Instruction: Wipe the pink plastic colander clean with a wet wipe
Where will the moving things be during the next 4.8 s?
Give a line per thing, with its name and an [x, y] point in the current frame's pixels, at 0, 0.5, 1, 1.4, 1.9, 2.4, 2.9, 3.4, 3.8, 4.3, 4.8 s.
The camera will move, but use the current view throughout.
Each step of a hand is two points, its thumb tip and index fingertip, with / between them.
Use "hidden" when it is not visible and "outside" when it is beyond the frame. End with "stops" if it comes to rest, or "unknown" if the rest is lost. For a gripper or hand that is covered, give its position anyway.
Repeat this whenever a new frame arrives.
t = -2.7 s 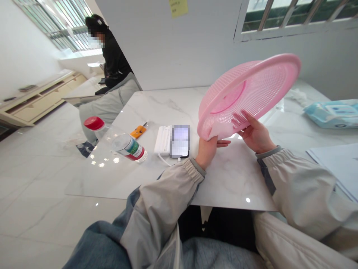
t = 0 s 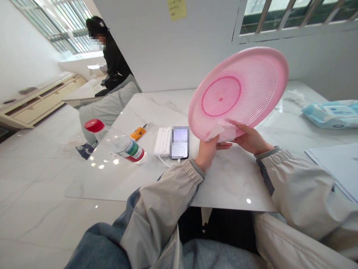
pink plastic colander: [238, 93] [240, 94] [241, 95] [245, 99] [243, 96] [247, 101] [249, 104] [247, 101] [256, 105] [265, 96] [265, 94]
right hand: [234, 122]/[225, 119] [234, 121]/[227, 118] [239, 118]/[232, 115] [256, 109]/[244, 110] [250, 110]/[236, 112] [249, 112]/[247, 112] [255, 109]/[249, 109] [249, 111]/[242, 111] [252, 112]/[249, 112] [258, 111]/[254, 111] [259, 111]/[256, 111]

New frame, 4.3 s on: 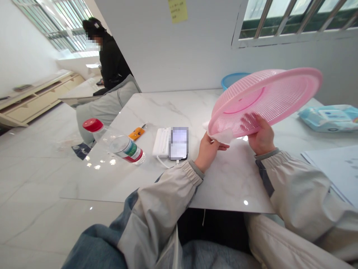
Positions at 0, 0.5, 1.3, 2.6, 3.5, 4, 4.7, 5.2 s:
pink plastic colander: [263, 100] [263, 98] [254, 103] [250, 99] [258, 105] [257, 105] [256, 104] [253, 102]
white wet wipe: [222, 136] [223, 134] [225, 139] [222, 140] [223, 142] [221, 141] stops
left hand: [223, 137]/[221, 131] [218, 132]/[213, 133] [219, 142]/[224, 145] [220, 145]/[225, 142] [220, 143]/[220, 145] [219, 142]/[220, 143] [224, 139]/[221, 138] [228, 136]/[223, 134]
right hand: [256, 114]/[253, 114] [258, 114]/[255, 114] [255, 117]/[252, 114] [248, 115]/[245, 113] [264, 109]/[257, 112] [263, 109]/[256, 111] [260, 110]/[253, 112] [254, 112]/[249, 112]

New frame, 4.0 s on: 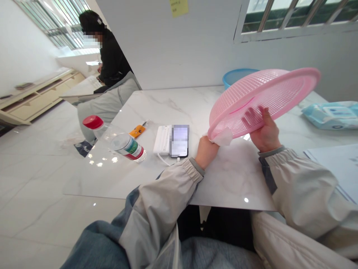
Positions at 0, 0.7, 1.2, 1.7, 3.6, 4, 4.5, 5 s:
pink plastic colander: [261, 101] [259, 100] [256, 98] [262, 104] [253, 95] [252, 91] [248, 93] [251, 100]
white wet wipe: [223, 138] [221, 139] [221, 140] [220, 139] [218, 137] [220, 133] [219, 130] [220, 130]
left hand: [221, 140]/[221, 141] [226, 136]/[223, 135] [230, 134]/[225, 131] [226, 135]/[225, 136] [228, 131]/[223, 133] [220, 130]/[226, 134] [209, 122]/[218, 129] [215, 128]/[216, 136]
right hand: [266, 105]/[258, 108] [263, 106]/[256, 108] [257, 108]/[251, 108] [260, 110]/[260, 110] [241, 117]/[231, 115] [239, 119]/[230, 117] [237, 119]/[233, 116] [245, 115]/[243, 114]

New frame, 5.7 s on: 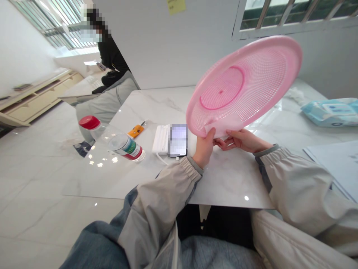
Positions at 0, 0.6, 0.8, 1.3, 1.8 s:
pink plastic colander: [244, 86] [245, 83] [244, 80] [247, 89] [247, 96]
white wet wipe: [220, 129] [223, 128] [226, 127] [243, 123] [250, 121]
left hand: [218, 125]/[216, 127] [222, 128]/[221, 136] [217, 125]/[220, 136] [215, 124]/[216, 121] [211, 122]/[212, 124]
right hand: [225, 131]/[219, 138] [226, 127]/[226, 136] [229, 125]/[227, 124] [248, 121]/[255, 115] [255, 116]/[261, 109]

